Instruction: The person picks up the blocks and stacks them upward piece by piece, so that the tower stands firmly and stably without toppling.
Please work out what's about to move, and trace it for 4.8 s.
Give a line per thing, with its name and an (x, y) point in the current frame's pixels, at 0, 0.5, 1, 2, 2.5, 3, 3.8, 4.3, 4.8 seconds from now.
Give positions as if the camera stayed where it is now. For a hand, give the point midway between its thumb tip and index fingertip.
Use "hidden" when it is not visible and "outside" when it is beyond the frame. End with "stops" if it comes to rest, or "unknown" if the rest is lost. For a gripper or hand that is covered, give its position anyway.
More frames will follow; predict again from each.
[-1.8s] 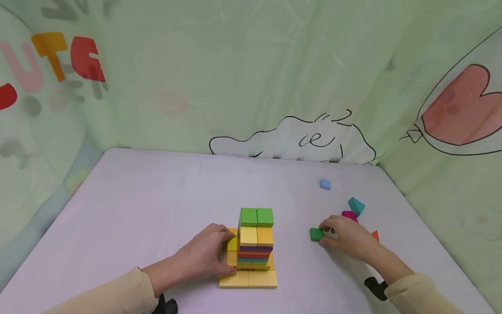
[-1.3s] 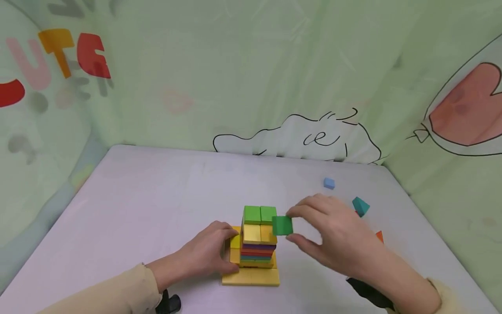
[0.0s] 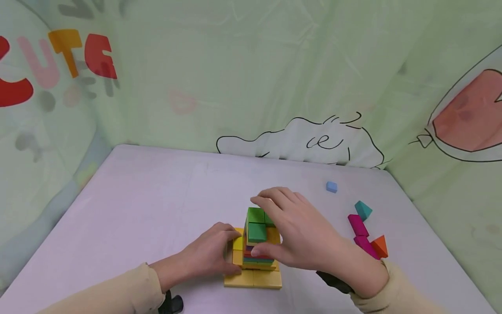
light blue square block: (332, 187) (332, 187) (332, 187) (328, 190) (324, 214) (314, 238) (284, 235) (276, 234) (274, 233)
right hand: (264, 226) (265, 226) (265, 226) (336, 190) (333, 217) (326, 242) (296, 238) (290, 240) (288, 236)

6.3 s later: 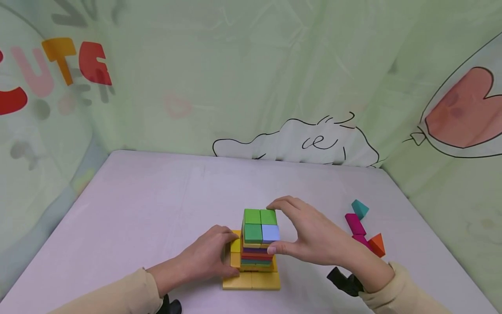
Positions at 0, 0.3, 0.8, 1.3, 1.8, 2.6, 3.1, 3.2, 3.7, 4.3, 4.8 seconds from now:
magenta rectangular block: (355, 224) (355, 224) (354, 223) (353, 223) (331, 229) (294, 201) (263, 211) stops
right hand: (277, 229) (278, 228) (313, 198) (372, 227) (353, 234) (316, 208) (287, 215) (287, 216) unknown

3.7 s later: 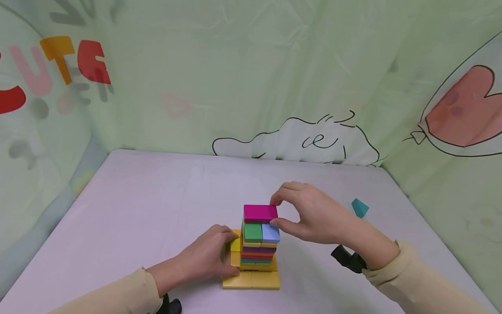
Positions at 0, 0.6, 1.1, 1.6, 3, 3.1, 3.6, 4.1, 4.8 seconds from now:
magenta rectangular block: (365, 250) (365, 250) (365, 250) (363, 248) (271, 228) (264, 229) stops

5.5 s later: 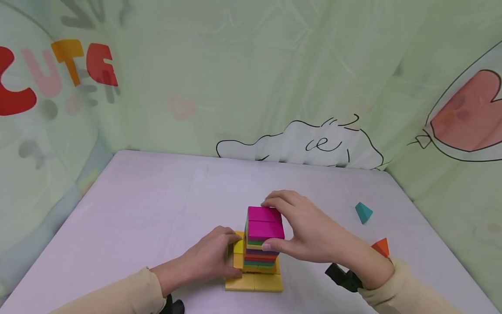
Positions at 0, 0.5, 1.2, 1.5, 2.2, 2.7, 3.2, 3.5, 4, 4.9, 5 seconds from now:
teal triangular block: (363, 212) (363, 212) (361, 212) (349, 217) (319, 195) (269, 205) (262, 209) stops
right hand: (273, 226) (343, 181) (375, 213) (363, 218) (335, 199) (288, 206) (280, 211) (279, 211) (279, 211) (388, 235) (387, 242)

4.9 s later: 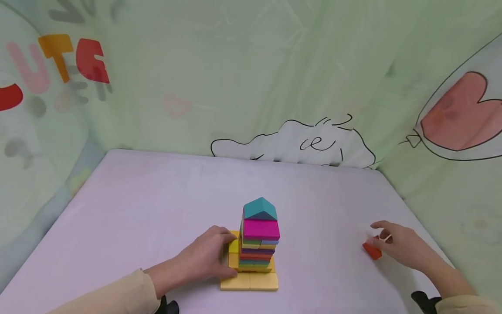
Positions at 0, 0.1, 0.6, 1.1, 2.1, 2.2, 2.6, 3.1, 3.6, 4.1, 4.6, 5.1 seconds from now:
orange triangular block: (373, 249) (372, 247) (364, 244) (355, 243) (265, 227) (264, 228) (263, 225) stops
right hand: (380, 233) (379, 239) (381, 242) (371, 243) (284, 231) (282, 231) (281, 228) (277, 221) (270, 217) (271, 218) (289, 196) (288, 204)

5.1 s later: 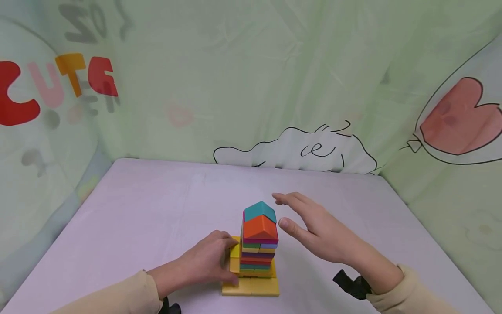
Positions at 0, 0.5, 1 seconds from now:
left hand: (252, 264) (252, 241) unknown

